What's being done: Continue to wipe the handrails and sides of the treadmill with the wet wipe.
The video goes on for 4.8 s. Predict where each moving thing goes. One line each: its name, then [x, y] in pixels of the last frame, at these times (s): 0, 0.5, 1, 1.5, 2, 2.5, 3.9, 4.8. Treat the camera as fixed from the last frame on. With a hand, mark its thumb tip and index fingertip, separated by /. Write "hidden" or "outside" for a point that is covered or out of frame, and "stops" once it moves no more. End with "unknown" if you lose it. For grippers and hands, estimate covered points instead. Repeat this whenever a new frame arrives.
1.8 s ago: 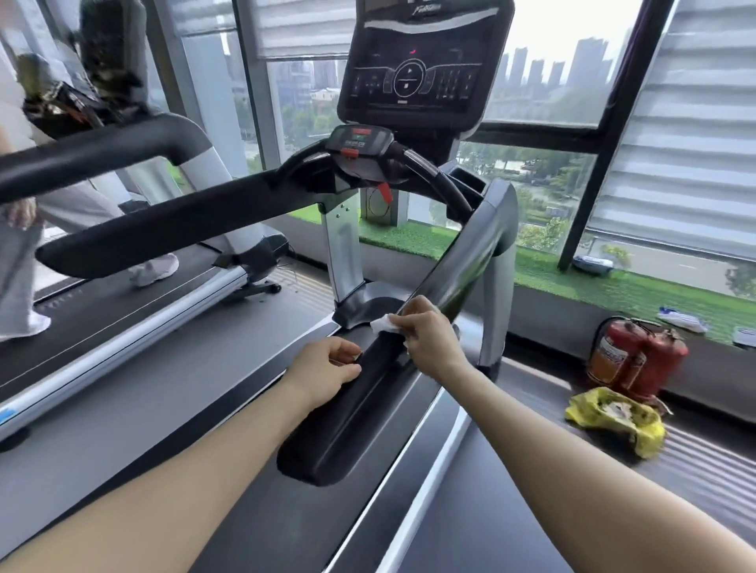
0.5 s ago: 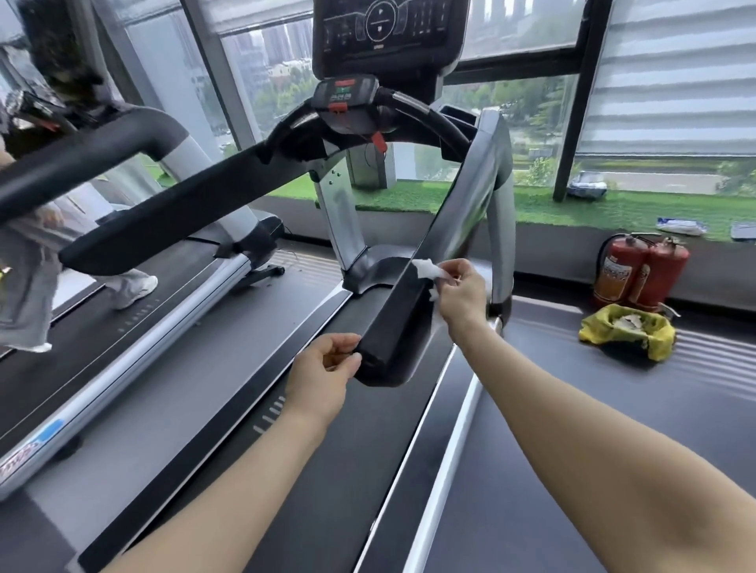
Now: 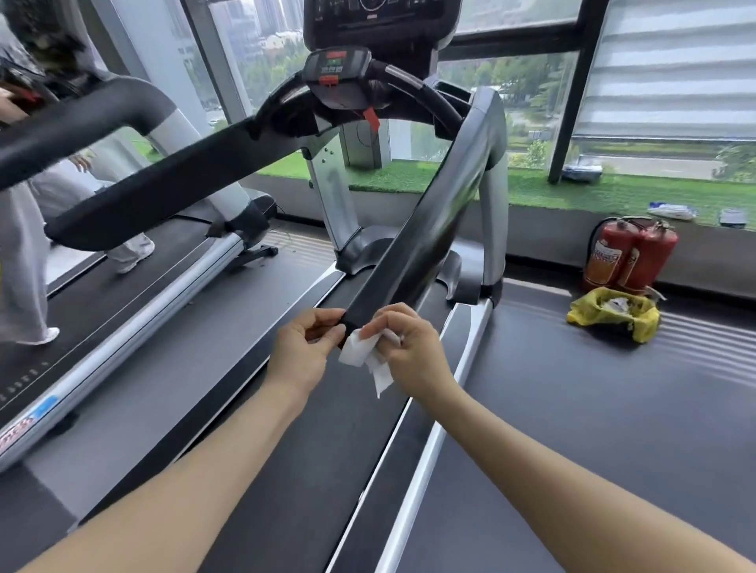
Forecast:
white wet wipe: [367, 356] [331, 343] [373, 370] [403, 354] [322, 335] [343, 342] [163, 326] [313, 208]
left hand: [343, 326]/[347, 312] [340, 345]/[347, 335] [349, 359]/[352, 356] [353, 346]/[353, 345] [326, 346]/[331, 346] [279, 364]/[286, 363] [160, 311]/[153, 311] [317, 196]/[313, 197]
right hand: [380, 339]/[363, 339] [350, 343]/[340, 340] [386, 366]/[384, 367] [414, 345]/[410, 327] [331, 340]/[332, 312] [356, 336]/[351, 308] [216, 269]/[213, 274] [373, 164]/[377, 171]

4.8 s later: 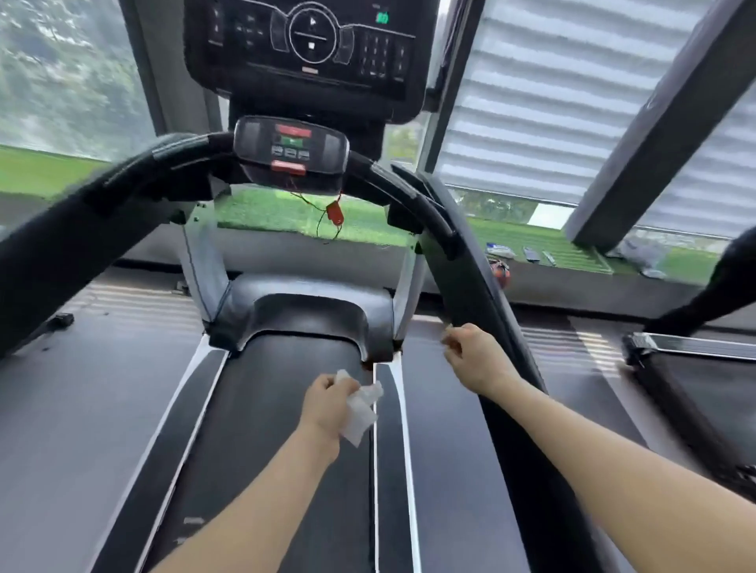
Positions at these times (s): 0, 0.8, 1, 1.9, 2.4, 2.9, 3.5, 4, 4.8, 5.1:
white wet wipe: [359, 409] [442, 290] [444, 273] [451, 287] [465, 267] [452, 246] [443, 278] [440, 295] [478, 386] [456, 313]
left hand: [355, 386]/[350, 389] [440, 280]/[437, 281] [449, 270]/[446, 273] [462, 290]/[463, 292] [469, 268]/[466, 273] [442, 293]/[447, 278] [430, 305]/[439, 298] [423, 330]/[431, 326] [452, 366]/[459, 363] [450, 345]/[457, 343]
right hand: [449, 346]/[444, 347] [461, 288]/[443, 282] [456, 288]/[445, 285] [469, 278]/[458, 274] [474, 274]/[464, 271] [458, 261]/[459, 272] [456, 292]/[459, 304] [450, 308]/[446, 306] [493, 399]/[492, 406] [466, 329]/[467, 337]

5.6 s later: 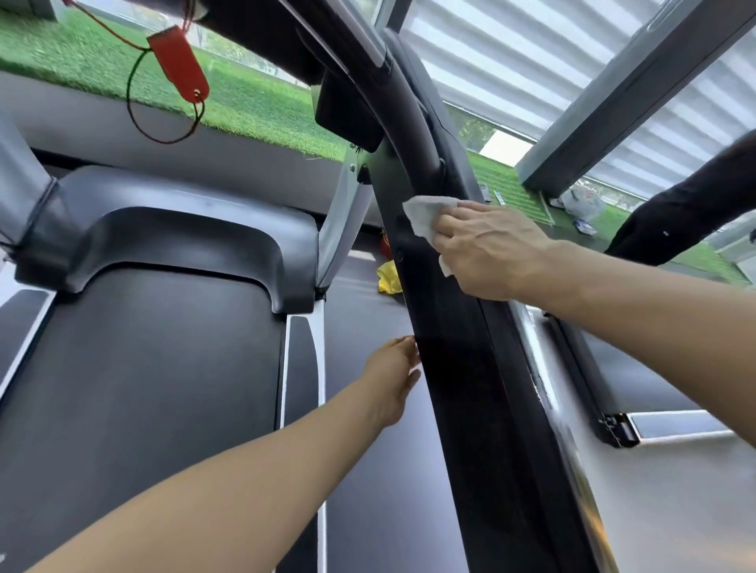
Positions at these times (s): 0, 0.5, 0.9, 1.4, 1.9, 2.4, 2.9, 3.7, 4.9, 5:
white wet wipe: [428, 219] [467, 384] [453, 411] [426, 240] [455, 441] [466, 519] [397, 258] [444, 491] [453, 345] [457, 347]
left hand: [409, 350]/[424, 341] [427, 426]/[437, 410] [418, 424]/[431, 417] [435, 406]/[456, 401] [432, 463]/[459, 470] [414, 475]/[445, 488] [422, 423]/[451, 439] [431, 552]/outside [432, 537]/outside [429, 525]/outside
right hand: [445, 243]/[433, 243] [486, 422]/[451, 391] [495, 475]/[503, 461] [437, 252]/[424, 256] [467, 488]/[445, 452] [478, 559]/[452, 508] [408, 275]/[395, 261] [458, 543]/[433, 495] [480, 388]/[442, 349] [480, 383]/[445, 346]

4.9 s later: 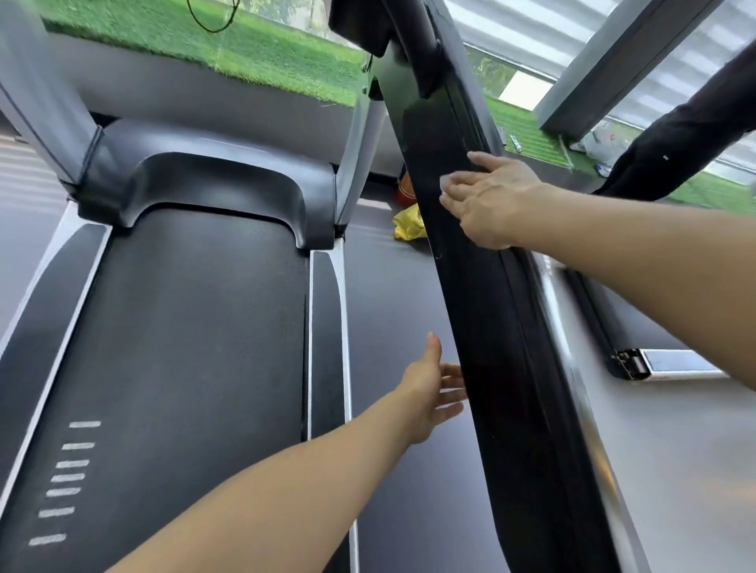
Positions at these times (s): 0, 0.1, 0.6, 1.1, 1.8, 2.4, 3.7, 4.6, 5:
white wet wipe: [445, 183] [449, 182] [486, 362] [517, 560] [446, 279] [479, 506] [469, 425] [437, 226] [444, 334]
left hand: [431, 335]/[469, 372] [429, 327]/[468, 362] [437, 367]/[476, 389] [445, 445]/[496, 474] [441, 419]/[488, 457] [412, 463]/[466, 494] [446, 415]/[459, 416] [402, 313]/[410, 314] [399, 346]/[415, 351]
right hand: [467, 211]/[438, 194] [466, 205]/[440, 190] [506, 413]/[478, 372] outside/[496, 564] [459, 312]/[445, 296] [507, 570]/[468, 518] [488, 398]/[470, 376] [441, 219]/[439, 220] [442, 338]/[441, 327]

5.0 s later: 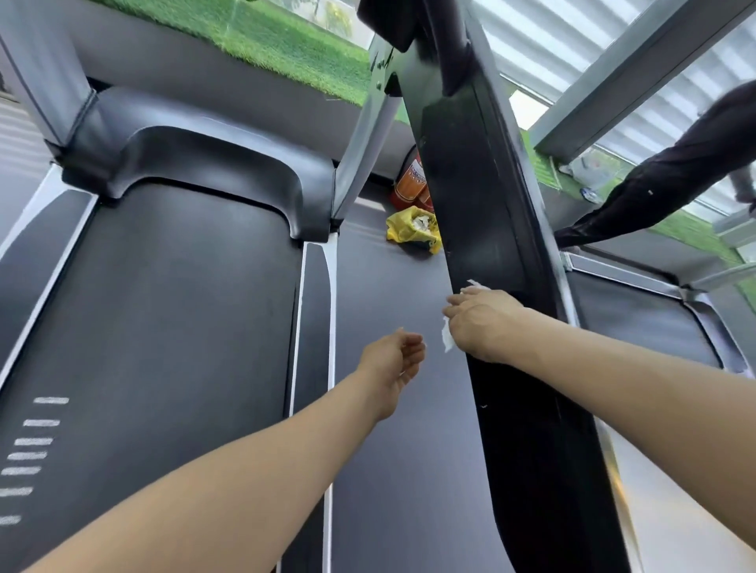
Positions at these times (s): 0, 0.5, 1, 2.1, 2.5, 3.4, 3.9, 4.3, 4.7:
white wet wipe: [451, 327] [480, 495] [462, 306] [527, 373] [564, 472] [490, 540] [522, 484] outside outside
left hand: [408, 334]/[424, 340] [420, 417]/[447, 434] [416, 326]/[440, 339] [481, 442]/[510, 457] [490, 487]/[519, 507] [424, 483]/[471, 519] [415, 509]/[458, 540] [453, 568]/outside outside
right hand: [450, 330]/[447, 321] [481, 500]/[483, 484] [478, 269]/[460, 279] [517, 404]/[504, 410] [537, 551]/[537, 544] [533, 517]/[519, 527] [505, 539]/[499, 526] outside outside

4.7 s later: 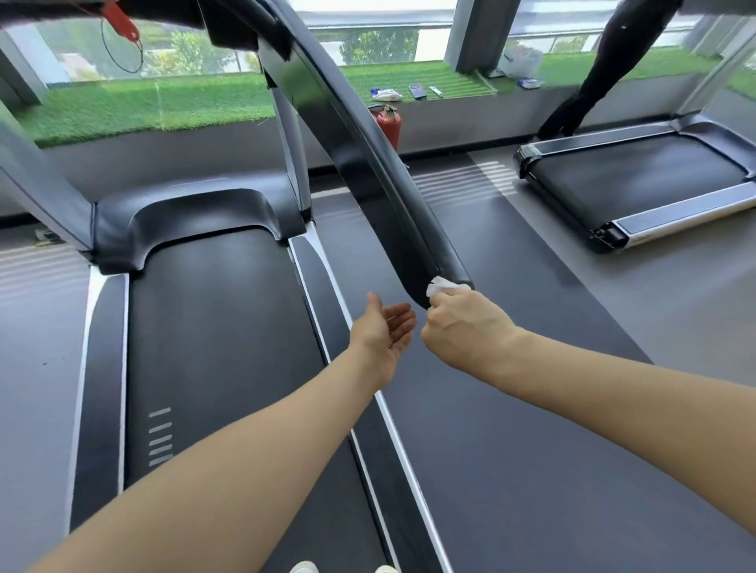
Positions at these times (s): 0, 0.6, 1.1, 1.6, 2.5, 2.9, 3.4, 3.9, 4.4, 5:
white wet wipe: [442, 287] [450, 303] [439, 276] [436, 272] [420, 331] [421, 310] [464, 323] [449, 323] [462, 308] [479, 290]
left hand: [374, 294]/[412, 309] [376, 290]/[413, 302] [406, 288]/[422, 297] [398, 294]/[422, 303] [424, 331]/[416, 322] [414, 294]/[409, 294] [467, 321]/[455, 318] [437, 320]/[437, 314] [426, 307]/[427, 305] [431, 291]/[433, 286]
right hand: [443, 319]/[449, 331] [461, 304]/[455, 328] [471, 281]/[452, 269] [454, 292]/[435, 287] [410, 336]/[422, 332] [450, 335]/[450, 312] [464, 337]/[456, 315] [449, 319]/[449, 318] [436, 316]/[432, 304] [478, 302]/[486, 295]

